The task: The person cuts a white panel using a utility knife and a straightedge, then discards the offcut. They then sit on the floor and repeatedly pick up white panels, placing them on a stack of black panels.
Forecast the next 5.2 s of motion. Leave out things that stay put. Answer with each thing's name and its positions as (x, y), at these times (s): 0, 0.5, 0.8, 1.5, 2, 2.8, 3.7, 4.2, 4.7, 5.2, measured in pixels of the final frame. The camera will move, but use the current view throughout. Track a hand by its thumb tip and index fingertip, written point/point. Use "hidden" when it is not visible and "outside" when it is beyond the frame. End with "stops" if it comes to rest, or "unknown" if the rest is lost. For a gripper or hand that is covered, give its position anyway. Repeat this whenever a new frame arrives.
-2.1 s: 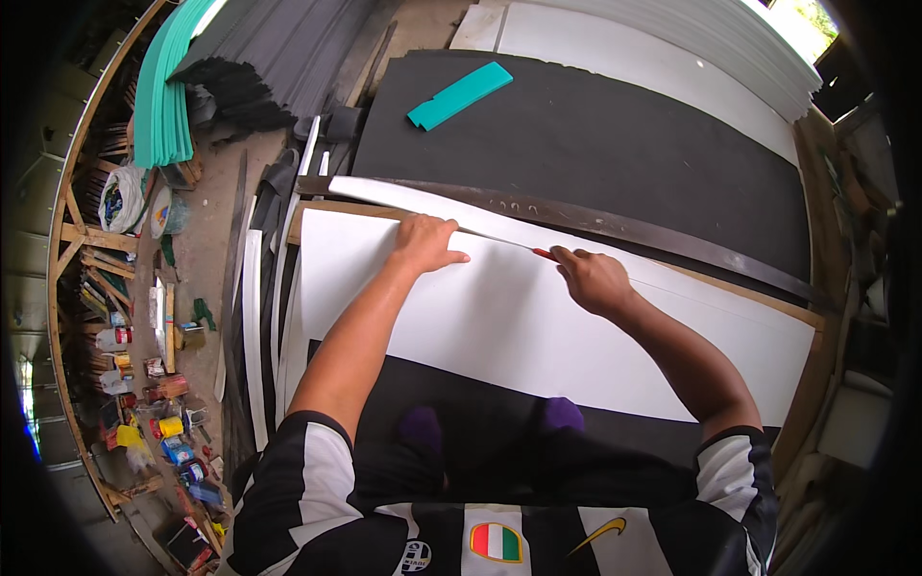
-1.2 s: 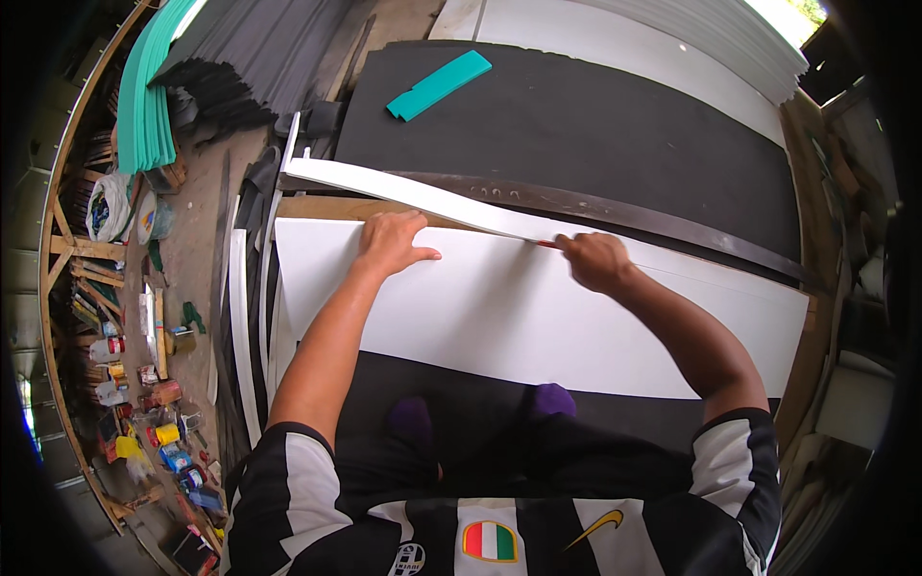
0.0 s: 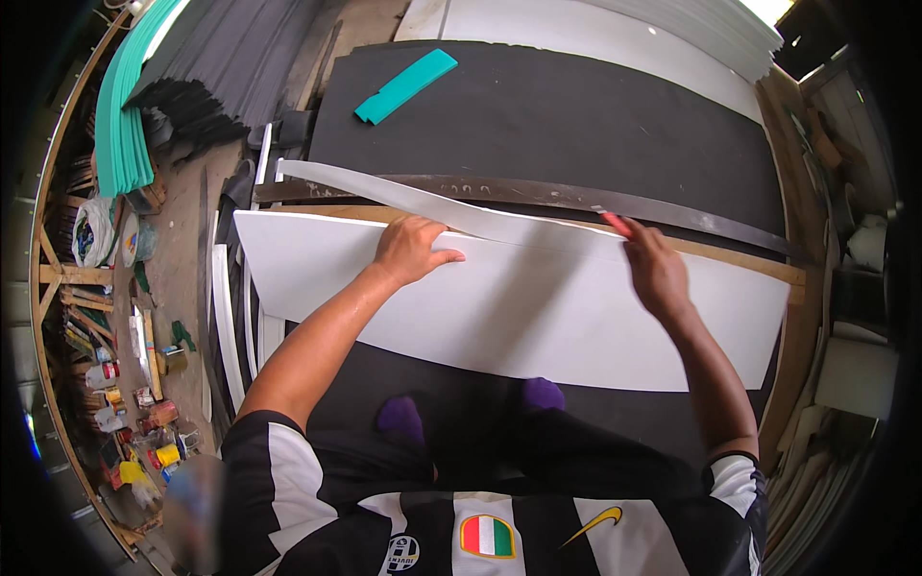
wide white foam panel: (511, 307) (507, 308) (502, 307) (511, 306) (514, 313) (513, 313) (510, 287) (506, 294) (506, 296) (506, 307)
narrow white foam strip: (504, 226) (494, 222) (494, 222) (518, 224) (520, 232) (520, 232) (524, 207) (524, 218) stops
red utility knife: (617, 225) (501, 247) (495, 242) (618, 220) (619, 201) (562, 256) (634, 205) (563, 252) (542, 242) (668, 265)
left hand: (459, 258)/(441, 232) (460, 259)/(444, 231) (460, 260)/(444, 232) (412, 255)/(402, 216) (505, 272)/(484, 254) (503, 274)/(485, 253) (451, 240)/(433, 216) (494, 248)/(466, 236) (493, 253)/(471, 230) (484, 272)/(468, 241)
right hand: (626, 244)/(626, 221) (538, 269)/(515, 239) (531, 268)/(517, 238) (621, 230)/(625, 230) (631, 219)/(632, 206) (581, 267)/(583, 256) (640, 218)/(642, 211) (602, 265)/(580, 243) (568, 258)/(560, 234) (682, 276)/(680, 263)

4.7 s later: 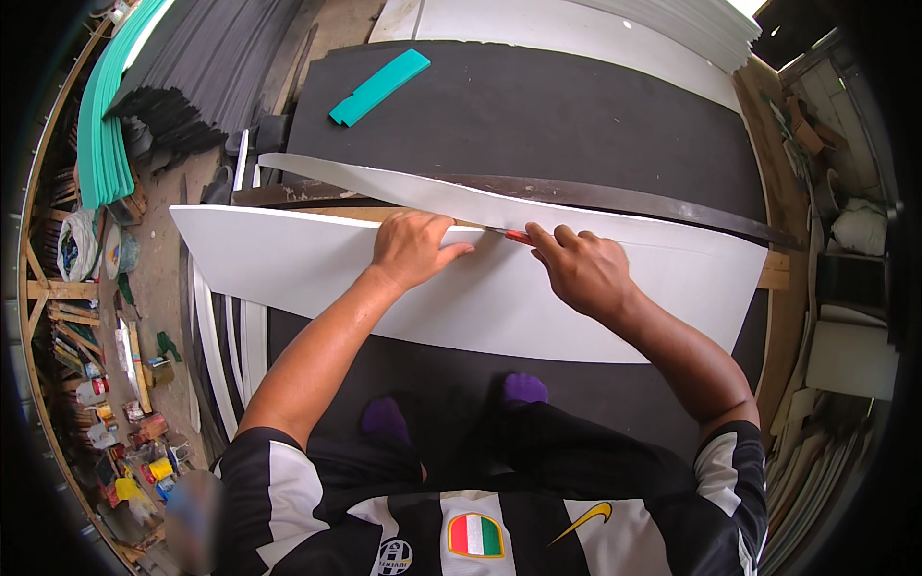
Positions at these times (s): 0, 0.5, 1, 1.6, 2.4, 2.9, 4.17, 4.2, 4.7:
wide white foam panel: (484, 292) (486, 303) (494, 298) (479, 311) (480, 311) (499, 311) (524, 319) (524, 322) (534, 315)
narrow white foam strip: (490, 209) (490, 209) (522, 218) (495, 228) (495, 228) (521, 223) (549, 216) stops
red utility knife: (517, 236) (648, 254) (622, 206) (575, 263) (628, 264) (673, 229) (669, 280) (669, 283) (743, 296)
left hand: (469, 250)/(447, 228) (462, 269)/(445, 240) (441, 264)/(433, 233) (503, 273)/(488, 254) (504, 273)/(495, 247) (490, 273)/(484, 238) (580, 290)/(575, 260) (580, 292)/(575, 261) (574, 288)/(572, 248)
right hand: (544, 251)/(535, 227) (663, 265)/(661, 252) (625, 223)/(628, 221) (592, 277)/(594, 260) (656, 275)/(655, 268) (667, 239)/(670, 233) (685, 292)/(686, 288) (685, 292)/(685, 289) (750, 306)/(753, 302)

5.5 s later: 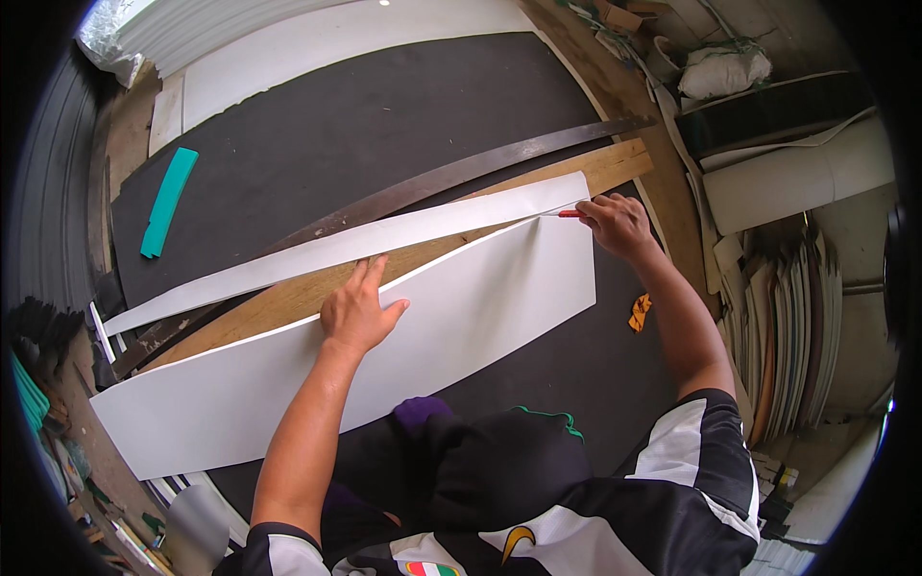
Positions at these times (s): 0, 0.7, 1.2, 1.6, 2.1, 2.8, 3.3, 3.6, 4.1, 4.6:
wide white foam panel: (392, 344) (398, 342) (404, 341) (402, 341) (404, 339) (351, 348) (300, 370) (255, 404) stops
narrow white foam strip: (360, 240) (360, 240) (360, 240) (360, 240) (360, 240) (360, 240) (275, 246) (244, 228) (54, 284) (155, 570)
red utility knife: (571, 213) (636, 195) (591, 203) (599, 193) (589, 196) (552, 221) (412, 316) stops
left hand: (401, 304)/(381, 256) (400, 308)/(378, 251) (398, 308)/(377, 245) (397, 308)/(374, 243) (397, 305)/(376, 240) (377, 295)/(367, 261) (290, 334)/(264, 309) (234, 328)/(193, 293) unknown
right hand: (585, 214)/(585, 211) (646, 201)/(648, 198) (605, 208)/(605, 203) (615, 195)/(615, 194) (602, 199)/(606, 198) (577, 228)/(572, 222) (371, 254)/(364, 218) (345, 204)/(332, 172) (175, 134)/(136, 85) (115, 493)/(90, 500)

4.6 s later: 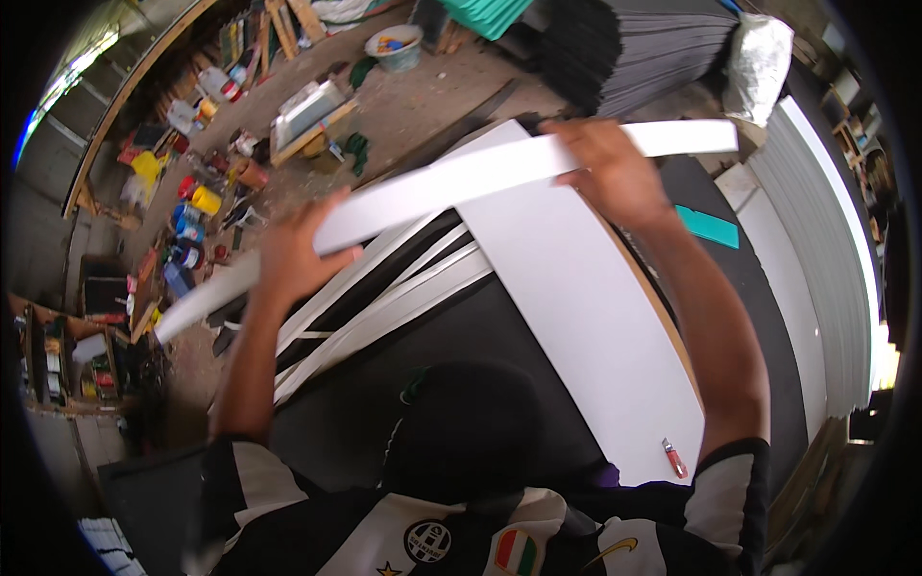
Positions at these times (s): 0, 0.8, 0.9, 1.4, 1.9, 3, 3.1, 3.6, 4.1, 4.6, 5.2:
wide white foam panel: (594, 295) (581, 294) (585, 294) (622, 298) (607, 333) (593, 377) (595, 377) (613, 365) (622, 384) (630, 466) (733, 431)
narrow white foam strip: (439, 187) (354, 287) (360, 284) (373, 279) (442, 237) hidden hidden hidden hidden hidden hidden
left hand: (360, 249)/(350, 185) (391, 292)/(375, 265) (405, 284)/(393, 257) (379, 292)/(373, 268) (535, 338)/(580, 306) (558, 389)/(598, 370) (563, 392)/(601, 375) (592, 379)/(624, 370) (627, 353)/(659, 358) (689, 464)/(727, 449) (832, 346)/(842, 337)
right hand: (564, 179)/(555, 124) (609, 292)/(648, 270) (617, 295)/(653, 283) (672, 280)/(690, 294) (661, 294)/(672, 279) (600, 550)/(613, 546) (598, 547)/(617, 541) (646, 480)/(662, 461) (683, 486)/(699, 461) outside/(738, 563) unknown

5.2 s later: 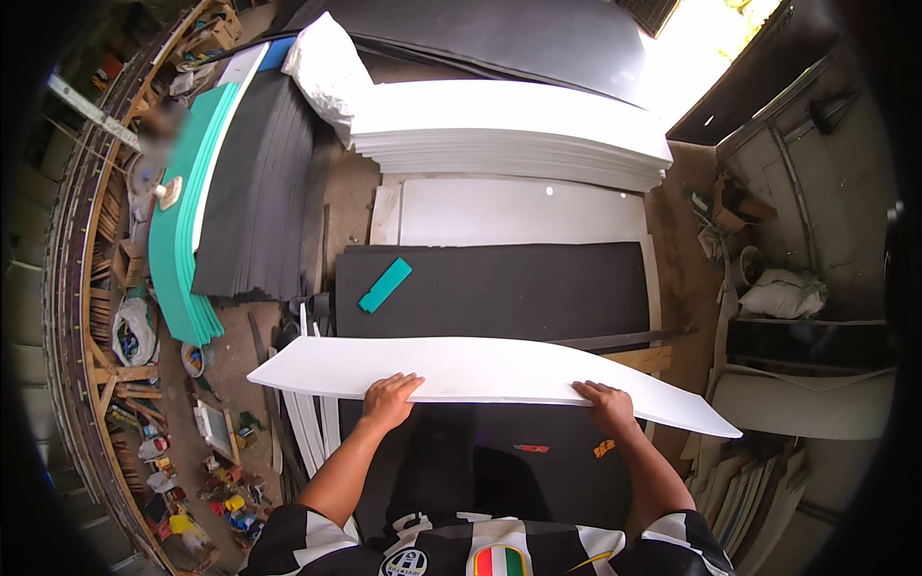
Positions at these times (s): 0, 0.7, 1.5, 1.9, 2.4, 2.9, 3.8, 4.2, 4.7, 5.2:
wide white foam panel: (497, 370) (499, 244) (497, 133) (491, 170) (474, 161) stops
white woven sack: (326, 72) (326, 72) (326, 72) (326, 72) (326, 72) (324, 70) (321, 75) (307, 93) (307, 44) outside
left hand: (412, 401)/(423, 380) (409, 251)/(427, 224) (440, 124)/(457, 104) (444, 154)/(457, 137) (443, 123)/(427, 119) (343, 81)/(331, 88) (303, 71)/(315, 93) (313, 78)/(315, 78) (305, 23)/(304, 21) outside
right hand: (592, 404)/(578, 385) (603, 224)/(581, 208) (586, 120)/(565, 108) (575, 155)/(555, 141) (532, 139)/(526, 127) (352, 70)/(341, 58) (331, 65)/(326, 67) (325, 64)/(319, 66) (324, 20)/(315, 20) outside

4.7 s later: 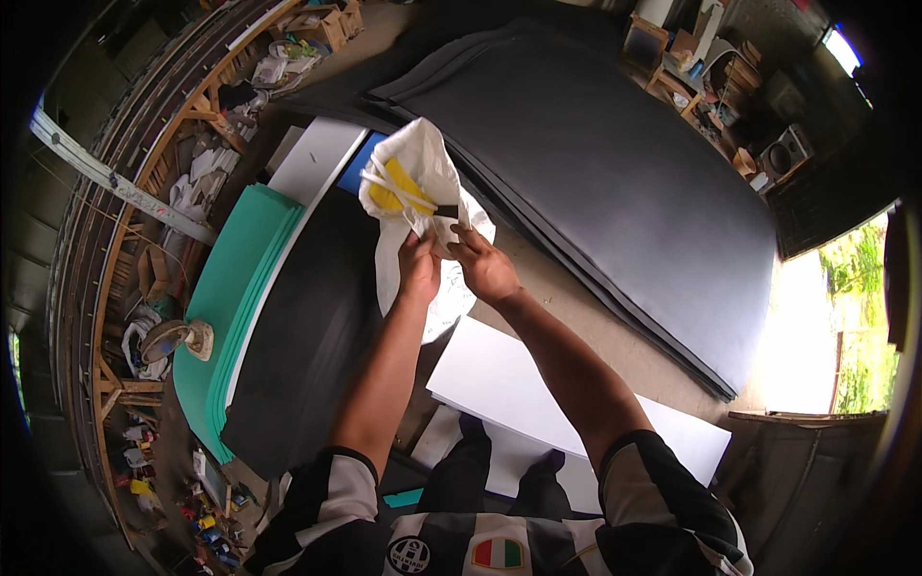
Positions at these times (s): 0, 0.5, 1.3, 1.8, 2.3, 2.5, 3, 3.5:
white woven sack: (425, 223) (594, 144) (732, 552) outside (729, 575) (738, 569) (764, 535) (775, 512)
left hand: (431, 229)/(431, 215) (641, 220)/(654, 197) (752, 567)/(753, 565) outside outside (755, 575)/outside (782, 532)/(778, 533) (787, 515)/(786, 506)
right hand: (465, 259)/(450, 245) (646, 297)/(725, 245) outside/(742, 572) outside outside outside (750, 551)/(756, 548) (765, 523)/(766, 525)

